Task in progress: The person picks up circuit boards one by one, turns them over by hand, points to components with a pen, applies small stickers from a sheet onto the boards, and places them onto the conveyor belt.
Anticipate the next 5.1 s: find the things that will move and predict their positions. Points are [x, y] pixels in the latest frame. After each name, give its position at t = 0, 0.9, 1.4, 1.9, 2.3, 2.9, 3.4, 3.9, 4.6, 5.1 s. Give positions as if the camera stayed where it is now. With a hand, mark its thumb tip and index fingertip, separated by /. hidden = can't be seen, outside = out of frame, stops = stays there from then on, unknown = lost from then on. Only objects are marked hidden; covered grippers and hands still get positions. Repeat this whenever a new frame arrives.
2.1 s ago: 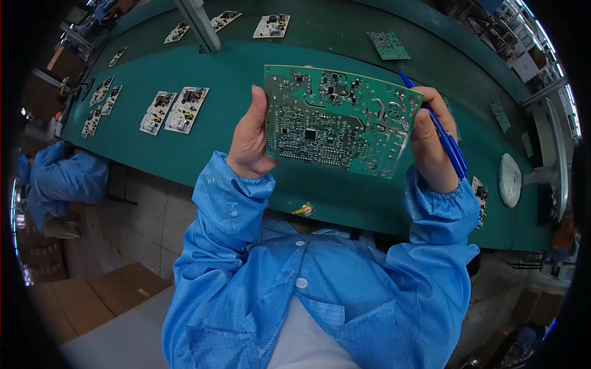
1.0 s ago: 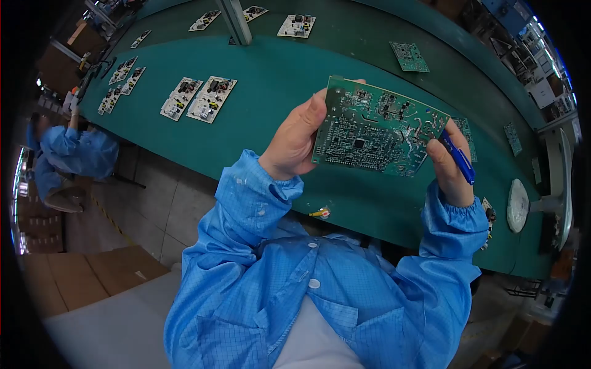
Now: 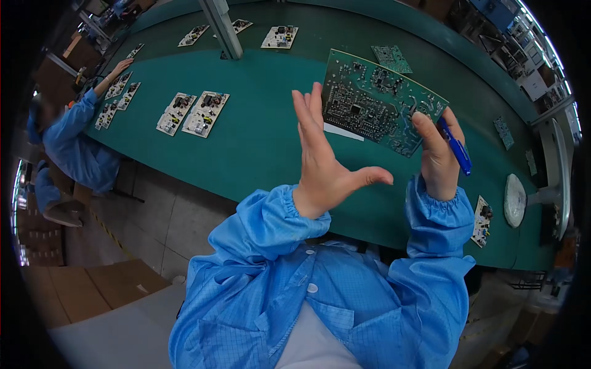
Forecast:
green and cream circuit board: [380, 101] [341, 114] [294, 108] [312, 125] [327, 127] [327, 131] [327, 134] [311, 121] [310, 35] [306, 38]
green and cream circuit board: [392, 59] [392, 59] [392, 59] [392, 59] [392, 59] [392, 59] [392, 59] [392, 59] [392, 59] [316, 0]
blue marker pen: [454, 144] [418, 148] [426, 119] [459, 151] [419, 168] [418, 161] [399, 162] [406, 111] [342, 50] [373, 52]
left hand: [388, 186]/[293, 93] [294, 109]/[313, 75] [249, 82]/[339, 62] [255, 85]/[356, 79] [251, 94]/[343, 75] [249, 97]/[352, 79] [256, 101]/[354, 91] [276, 92]/[350, 95] [285, 99]/[326, 104] [286, 96]/[323, 100]
right hand: [416, 116]/[420, 102] [371, 183]/[402, 105] [418, 128]/[396, 87] [448, 134]/[437, 111] [393, 151]/[394, 152] [386, 157]/[397, 134] [361, 169]/[377, 139] [383, 104]/[376, 104] [330, 48]/[336, 45] [352, 59]/[378, 51]

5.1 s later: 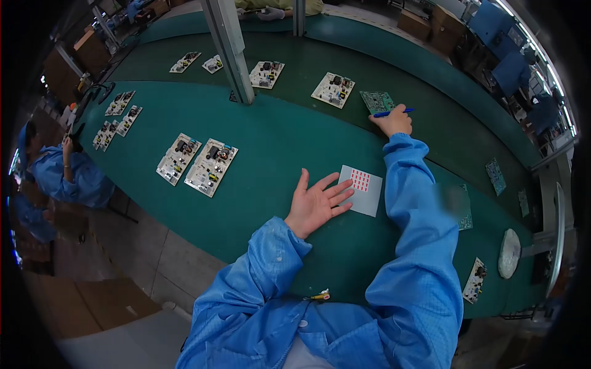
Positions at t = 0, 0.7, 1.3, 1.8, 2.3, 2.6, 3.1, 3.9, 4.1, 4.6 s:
green and cream circuit board: [379, 104] [390, 248] [408, 281] [405, 267] [395, 269] [391, 271] [383, 265] [396, 278] stops
blue marker pen: [393, 113] [438, 245] [476, 271] [481, 292] [472, 296] [468, 303] [464, 304] [462, 290] [463, 282] [464, 286]
left hand: [303, 168]/[341, 175] [330, 194]/[371, 196] [342, 236]/[397, 239] [342, 237]/[394, 244] [326, 230]/[382, 242] [319, 230]/[378, 235] unknown
right hand: [372, 118]/[398, 110] [405, 274]/[431, 231] [471, 255]/[456, 236] [481, 271]/[465, 249] [468, 289]/[456, 268] [463, 299]/[454, 274] [454, 306]/[450, 279] [458, 287]/[449, 262] [459, 278]/[451, 253] [464, 275]/[441, 247]

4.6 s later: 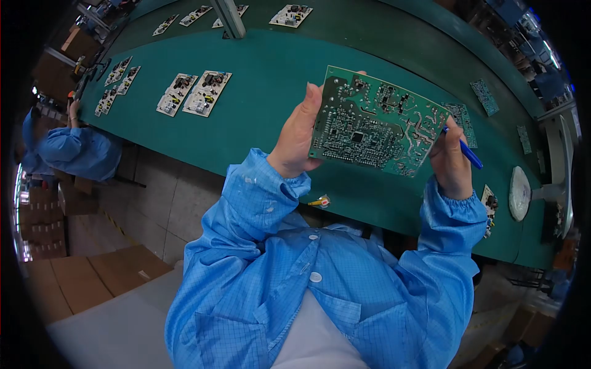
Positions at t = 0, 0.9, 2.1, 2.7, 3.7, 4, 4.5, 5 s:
green and cream circuit board: [377, 121] [370, 109] [389, 105] [373, 82] [349, 86] [341, 94] [337, 105] [346, 114]
blue marker pen: [464, 148] [461, 138] [460, 135] [438, 131] [441, 103] [471, 142] [434, 165] [431, 146]
left hand: [305, 78]/[356, 77] [297, 70]/[351, 74] [323, 83]/[356, 55] [420, 145]/[314, 51] [273, 52]/[385, 50] [270, 59]/[375, 52] [258, 73]/[357, 51] [267, 78]/[362, 56]
right hand: [457, 125]/[425, 106] [437, 122]/[421, 103] [422, 123]/[431, 103] [413, 112]/[425, 98] [420, 136]/[424, 66] [455, 123]/[449, 97] [404, 182]/[412, 141] [395, 151]/[415, 119]

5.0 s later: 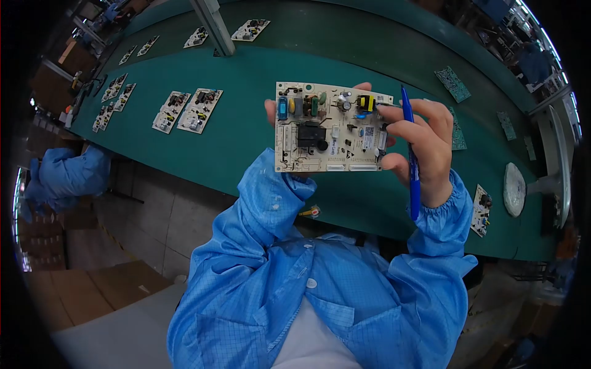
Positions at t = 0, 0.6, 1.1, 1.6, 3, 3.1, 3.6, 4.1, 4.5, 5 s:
green and cream circuit board: [332, 127] [338, 117] [366, 64] [363, 42] stops
green and cream circuit board: [452, 84] [452, 84] [452, 84] [448, 51] [390, 116] [392, 120] [393, 122] [391, 116] [384, 120] [381, 123]
blue marker pen: [411, 154] [422, 106] [404, 69] [446, 78] [469, 152] [470, 158] [474, 163] [474, 161] stops
left hand: [254, 99]/[342, 71] [292, 74]/[375, 89] [320, 102]/[366, 119] [313, 102]/[357, 114] [320, 90]/[361, 86] [322, 93]/[362, 88] [325, 91]/[369, 87] [310, 83]/[365, 85] [302, 84]/[355, 88] [299, 85]/[348, 87]
right hand: [375, 161]/[395, 128] [399, 92]/[393, 90] [391, 63]/[393, 61] [434, 77]/[454, 72] [425, 185]/[463, 129] [426, 188]/[466, 135] [429, 191]/[470, 130] [427, 189]/[472, 118] [428, 202]/[476, 119] [424, 208]/[476, 123]

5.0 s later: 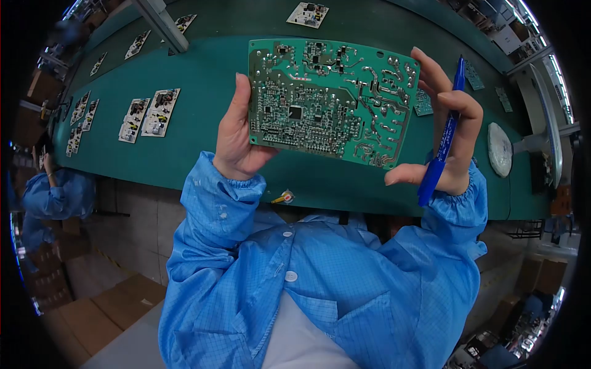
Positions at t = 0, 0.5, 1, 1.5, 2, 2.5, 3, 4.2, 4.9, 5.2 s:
green and cream circuit board: [331, 101] [322, 110] [322, 114] [309, 90] [286, 83] [260, 90] hidden hidden [235, 96] [234, 97]
blue marker pen: [445, 134] [431, 143] [459, 128] [475, 120] [366, 62] [349, 58] [350, 54] [341, 53] [341, 53] [342, 46]
sheet of red stickers: [287, 80] [287, 80] [287, 80] [287, 80] [287, 80] [287, 80] [357, 81] [346, 77] [334, 71] [318, 77]
left hand: [233, 77]/[286, 68] [229, 88]/[277, 77] [229, 93]/[276, 80] [213, 104]/[253, 82] [200, 115]/[232, 89] [194, 118]/[229, 93] unknown
right hand: [387, 192]/[440, 92] [374, 191]/[424, 112] unknown

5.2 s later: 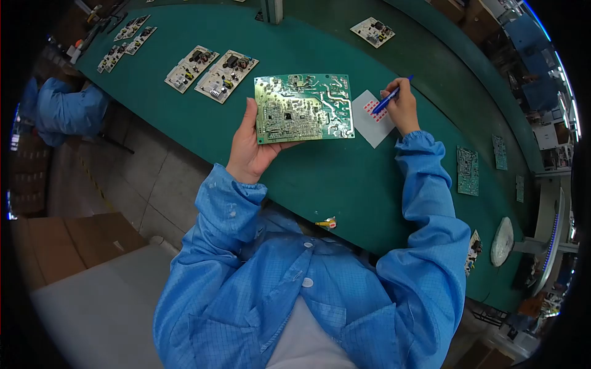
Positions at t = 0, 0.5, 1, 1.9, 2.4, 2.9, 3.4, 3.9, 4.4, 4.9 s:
green and cream circuit board: [304, 109] [304, 111] [303, 110] [299, 108] [295, 106] [291, 108] [307, 102] [342, 102] [365, 102] [372, 101]
blue marker pen: [392, 95] [395, 98] [393, 105] [383, 100] [363, 93] [370, 93] [372, 129] [403, 146] [425, 154] [418, 152]
small red arrow sticker: hidden [369, 95] [364, 100] [350, 99] [339, 93] [343, 94] [357, 96] [391, 111] [415, 114] hidden
left hand: [247, 99]/[282, 93] [250, 92]/[284, 92] [244, 90]/[280, 87] [233, 91]/[270, 83] [238, 98]/[268, 81] [240, 108]/[269, 84] [248, 87]/[283, 81] [280, 83]/[313, 71] [313, 74]/[327, 67] [319, 80]/[332, 57]
right hand: [386, 93]/[390, 86] [376, 94]/[387, 78] [371, 102]/[382, 83] [358, 99]/[372, 80] [347, 94]/[362, 78] [354, 93]/[373, 83] [344, 121]/[346, 102] [370, 123]/[379, 113] [395, 125]/[403, 116] [403, 123]/[416, 116]

